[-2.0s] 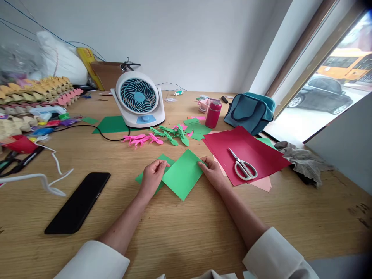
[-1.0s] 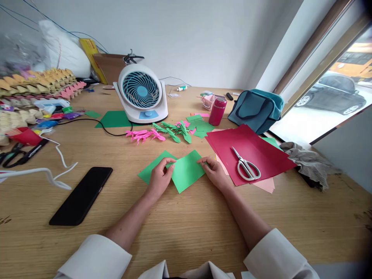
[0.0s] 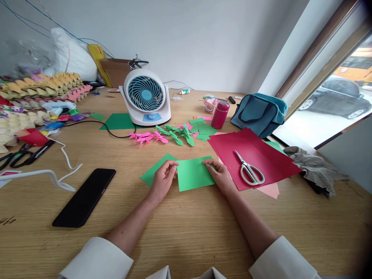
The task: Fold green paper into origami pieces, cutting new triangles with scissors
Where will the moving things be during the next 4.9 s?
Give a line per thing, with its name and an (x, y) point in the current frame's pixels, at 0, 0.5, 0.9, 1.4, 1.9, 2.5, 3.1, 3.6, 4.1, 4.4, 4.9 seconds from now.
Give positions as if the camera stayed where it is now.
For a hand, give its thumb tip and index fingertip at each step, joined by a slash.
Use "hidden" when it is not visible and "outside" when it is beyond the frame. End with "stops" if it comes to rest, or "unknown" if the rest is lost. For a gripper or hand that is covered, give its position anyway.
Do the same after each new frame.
green paper sheet: (195, 174) (197, 167) (194, 172) (193, 174) (192, 175) (187, 166) (188, 165) (189, 164) (193, 170) (193, 173) (195, 175)
left hand: (177, 167)/(179, 167) (182, 173)/(184, 173) (182, 173)/(184, 172) (180, 171)/(183, 169) (182, 173)/(185, 172) (176, 169)/(179, 164) (177, 178)/(182, 160) (181, 174)/(183, 167) (183, 180)/(189, 171) (181, 175)/(181, 161) (183, 178)/(189, 176)
right hand: (206, 164)/(203, 164) (208, 163)/(205, 161) (206, 164)/(203, 164) (206, 164)/(203, 166) (205, 165)/(203, 167) (199, 174)/(197, 166) (203, 171)/(200, 165) (204, 168)/(202, 164) (198, 179)/(194, 174) (198, 177)/(199, 175) (201, 179)/(201, 177)

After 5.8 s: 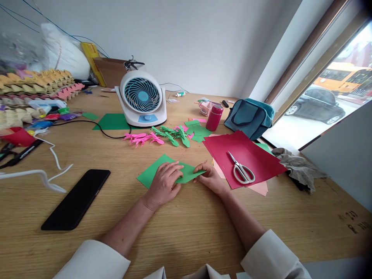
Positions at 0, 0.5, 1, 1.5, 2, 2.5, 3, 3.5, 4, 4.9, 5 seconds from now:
green paper sheet: (187, 173) (189, 177) (187, 179) (187, 182) (183, 182) (184, 182) (184, 183) (185, 178) (187, 176) stops
left hand: (177, 181)/(183, 179) (183, 184)/(187, 183) (186, 185)/(187, 184) (186, 188)/(185, 183) (185, 186)/(180, 183) (183, 180)/(179, 182) (181, 177)/(178, 182) (180, 176)/(179, 178) (183, 179)/(181, 182) stops
right hand: (194, 177)/(195, 173) (192, 185)/(192, 180) (192, 187)/(189, 182) (192, 186)/(191, 185) (195, 185)/(195, 181) (195, 181)/(196, 178) (197, 177)/(199, 177) (196, 173)/(193, 167) (199, 171)/(195, 169) (201, 168)/(200, 167) (202, 167)/(200, 167)

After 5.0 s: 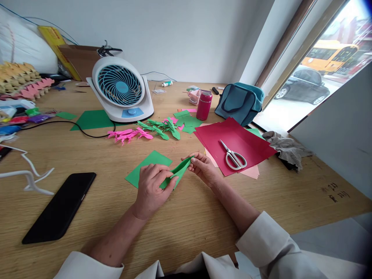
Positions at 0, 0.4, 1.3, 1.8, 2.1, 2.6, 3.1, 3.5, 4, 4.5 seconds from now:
green paper sheet: (180, 170) (180, 170) (180, 171) (176, 172) (174, 174) (172, 175) (170, 181) (171, 197) (172, 198) (174, 198)
left hand: (175, 175)/(172, 178) (175, 176)/(172, 179) (174, 175)/(172, 178) (169, 170)/(167, 175) (167, 169)/(164, 173) (166, 168)/(164, 172) (167, 172)/(166, 166) (170, 185)/(171, 180) (170, 186)/(171, 181) (172, 186)/(179, 189)
right hand: (192, 159)/(191, 158) (192, 159)/(191, 158) (194, 156)/(191, 158) (191, 157)/(192, 160) (189, 159)/(191, 160) (188, 162)/(189, 160) (189, 169)/(187, 171) (195, 184)/(185, 187) (196, 186)/(185, 188) (194, 186)/(184, 190)

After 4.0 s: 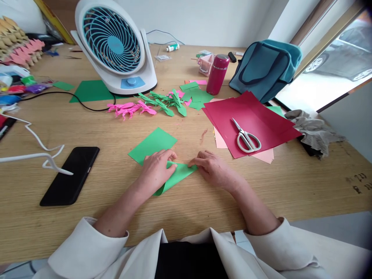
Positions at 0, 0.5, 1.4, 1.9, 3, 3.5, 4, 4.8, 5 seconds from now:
green paper sheet: (176, 176) (177, 177) (169, 175) (169, 174) stops
left hand: (174, 164)/(175, 160) (176, 165)/(183, 168) (197, 193)/(193, 168) (204, 192)/(197, 168) (208, 192)/(196, 169) (209, 194)/(196, 168) (209, 195)/(194, 169) (193, 203)/(182, 176) (188, 209)/(177, 179)
right hand: (201, 166)/(189, 167) (199, 166)/(188, 170) (206, 162)/(193, 161) (205, 160)/(195, 161) (199, 166)/(184, 168) stops

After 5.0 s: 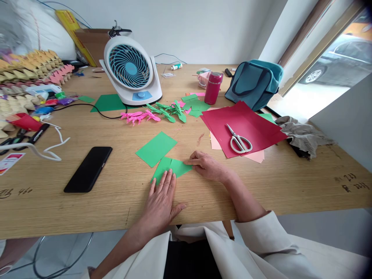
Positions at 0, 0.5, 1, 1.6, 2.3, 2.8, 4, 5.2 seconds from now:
green paper sheet: (170, 168) (171, 168) (172, 164) (173, 165) (173, 162) (176, 150) (201, 135) (201, 135)
green paper sheet: (156, 149) (156, 149) (156, 149) (156, 149) (156, 149) (156, 149) (160, 149) (173, 158)
left hand: (185, 202)/(176, 175) (177, 195)/(173, 177) (170, 177)/(173, 177) (170, 157)/(169, 161) (166, 148)/(162, 152) (164, 137)/(163, 141) (162, 152)/(150, 141) (174, 160)/(172, 151)
right hand: (194, 165)/(183, 165) (190, 171)/(182, 166) (184, 170)/(183, 171) (184, 163)/(184, 170) (194, 150)/(193, 158) (201, 145)/(197, 145) (199, 152)/(195, 149) (193, 152)/(192, 143)

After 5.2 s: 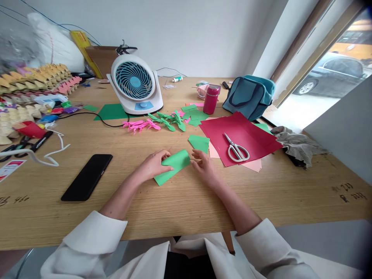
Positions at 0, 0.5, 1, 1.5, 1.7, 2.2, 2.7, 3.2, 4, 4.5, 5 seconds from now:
green paper sheet: (173, 167) (179, 175) (173, 160) (170, 154) (174, 156) (174, 159) (173, 172) (170, 175) (171, 175) (172, 172) (177, 169)
left hand: (173, 168)/(171, 159) (181, 167)/(179, 153) (167, 153)/(160, 141) (162, 154)/(159, 143) (167, 156)/(168, 150) (158, 151)/(155, 145) (172, 160)/(175, 155) (171, 163)/(173, 162) (176, 165)/(172, 168) (174, 162)/(169, 166) (177, 165)/(172, 169)
right hand: (191, 160)/(191, 151) (192, 159)/(189, 154) (191, 159)/(191, 147) (188, 169)/(182, 158) (190, 166)/(184, 160) (191, 167)/(186, 162) (184, 175)/(182, 171) (183, 174)/(184, 173) (185, 168)/(189, 168) (189, 163)/(192, 157) (192, 159)/(191, 156)

